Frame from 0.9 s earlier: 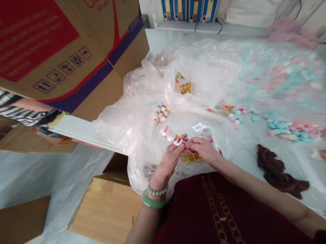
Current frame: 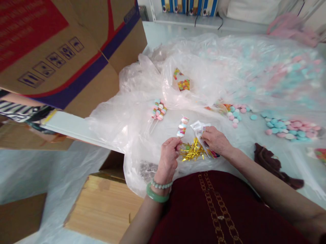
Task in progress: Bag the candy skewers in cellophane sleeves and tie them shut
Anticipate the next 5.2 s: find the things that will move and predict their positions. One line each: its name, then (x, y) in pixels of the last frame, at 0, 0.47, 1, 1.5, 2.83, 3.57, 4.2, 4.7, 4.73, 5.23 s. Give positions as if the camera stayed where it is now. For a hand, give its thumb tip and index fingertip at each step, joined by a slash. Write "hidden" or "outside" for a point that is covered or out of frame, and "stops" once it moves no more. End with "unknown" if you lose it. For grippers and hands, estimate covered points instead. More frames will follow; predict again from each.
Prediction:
candy skewer in printed sleeve: (182, 128) (183, 129) (186, 127) (190, 129) (182, 127) (190, 127) (182, 143) (174, 160) (173, 161) (152, 173)
gold twist tie: hidden hidden hidden hidden (188, 142) (185, 137) (190, 149) (185, 160) (185, 161) hidden
stack of printed cellophane sleeves: (203, 138) (204, 138) (202, 139) (199, 132) stops
left hand: (181, 139)/(180, 145) (183, 139)/(181, 145) (187, 139)/(187, 143) (191, 141)/(190, 144) (183, 138)/(183, 143) (188, 139)/(186, 146) (188, 156)/(186, 162) (171, 141)/(185, 155) (171, 141)/(185, 155) (145, 179)/(149, 171)
right hand: (203, 139)/(203, 142) (205, 131)/(205, 134) (205, 131)/(205, 136) (199, 137)/(200, 141) (191, 145)/(192, 147) (190, 140)/(191, 136) (195, 157)/(194, 161) (178, 148)/(183, 151) (178, 150)/(183, 153) (168, 167)/(168, 170)

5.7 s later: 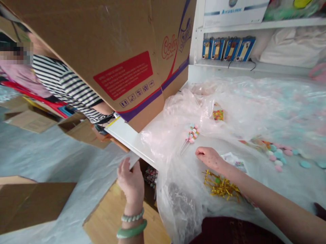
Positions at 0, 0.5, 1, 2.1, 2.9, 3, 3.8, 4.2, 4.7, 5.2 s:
bunch of candy skewers: (193, 135) (193, 135) (185, 136) (209, 143) stops
pastel candy skewer: hidden hidden hidden hidden hidden hidden hidden hidden (222, 155) (228, 169)
printed cellophane sleeve: hidden hidden hidden hidden (258, 182) (260, 185) (221, 175) (193, 162) (200, 160) (201, 150)
translucent plastic sheet: (176, 150) (169, 145) (166, 143) (180, 150) stops
left hand: (138, 162)/(134, 158) (174, 137)/(173, 140) (171, 140)/(172, 133) (220, 189)/(217, 181) (232, 182)/(232, 180) (235, 181)/(234, 180) (227, 171)/(226, 176) (196, 157)/(195, 164) (196, 154)/(196, 155) (199, 150)/(201, 150)
right hand: (200, 156)/(196, 158) (189, 120)/(181, 112) (178, 138)/(180, 140) (240, 189)/(238, 175) (266, 179)/(263, 183) (270, 179)/(264, 182) (231, 169)/(235, 181) (204, 154)/(207, 158) (232, 168)/(236, 176) (249, 190)/(249, 200)

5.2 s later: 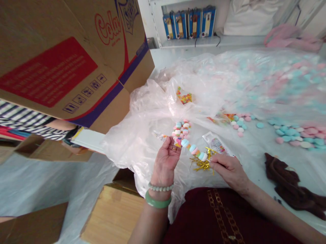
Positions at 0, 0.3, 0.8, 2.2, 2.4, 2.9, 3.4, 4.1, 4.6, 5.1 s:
pastel candy skewer: (194, 150) (194, 151) (192, 151) (191, 151) (192, 151) (194, 152) (190, 152) (187, 150) (182, 142) (181, 137)
printed cellophane sleeve: (170, 139) (173, 139) (176, 141) (176, 141) (179, 141) (180, 143) (177, 142) (176, 140) (180, 140) (181, 137)
left hand: (169, 139)/(170, 139) (172, 137)/(173, 137) (178, 139)/(179, 137) (181, 141)/(180, 138) (183, 142)/(183, 137) (185, 145)/(185, 142) (184, 143)/(185, 140) (180, 140)/(182, 138) (186, 142)/(189, 141) (193, 143)/(195, 143)
right hand: (211, 162)/(212, 170) (211, 162)/(211, 166) (204, 162)/(207, 166) (201, 163)/(204, 168) (201, 163)/(204, 167) (206, 163)/(207, 164) (201, 162)/(202, 166) (200, 165)/(202, 166) (194, 156)/(197, 160) (196, 153)/(197, 159)

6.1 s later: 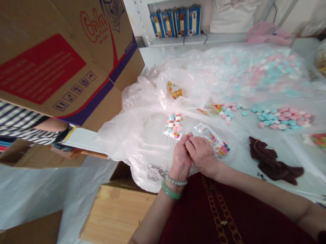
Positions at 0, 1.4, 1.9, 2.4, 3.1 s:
pastel candy skewer: (174, 135) (173, 131) (189, 130) (177, 129) (175, 130)
printed cellophane sleeve: (174, 135) (173, 131) (189, 130) (177, 129) (175, 130)
left hand: (188, 134)/(191, 137) (176, 141)/(176, 144) (190, 139)/(187, 145) (180, 138)/(180, 141) (177, 139)/(177, 142)
right hand: (190, 148)/(186, 147) (192, 141)/(191, 144) (193, 140)/(191, 143) (195, 142)/(195, 146) (195, 163)/(194, 167)

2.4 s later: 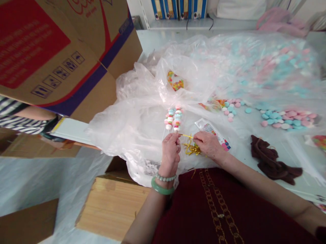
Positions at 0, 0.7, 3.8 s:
pastel candy skewer: (176, 124) (174, 125) (98, 181)
printed cellophane sleeve: (176, 124) (174, 125) (98, 181)
left hand: (179, 133)/(180, 137) (177, 135)/(177, 138) (102, 181)/(99, 178)
right hand: (195, 138)/(194, 142) (194, 160)/(193, 164) (175, 132)/(177, 127)

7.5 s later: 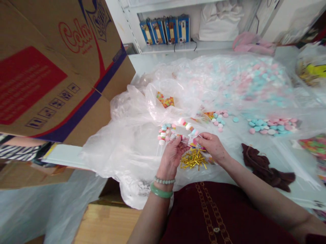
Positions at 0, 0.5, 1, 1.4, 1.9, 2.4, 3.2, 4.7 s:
pastel candy skewer: (188, 127) (196, 141) (193, 147) (190, 148) (190, 149) (190, 148) (190, 150) (185, 149)
printed cellophane sleeve: (188, 142) (172, 137) (172, 141) (174, 141) (179, 143) (178, 142) (183, 143) (177, 142)
left hand: (181, 136)/(182, 139) (167, 137)/(171, 133) (166, 136)/(168, 133) (174, 138)/(177, 139) (176, 139)/(178, 139) (179, 139)/(178, 139) (181, 138)/(185, 138) (175, 136)/(181, 137)
right hand: (196, 139)/(197, 143) (208, 154)/(203, 152) (208, 156)/(204, 154) (202, 158)/(201, 160) (201, 159)/(200, 162) (203, 158)/(201, 161) (198, 161)/(199, 163) (193, 158)/(194, 160)

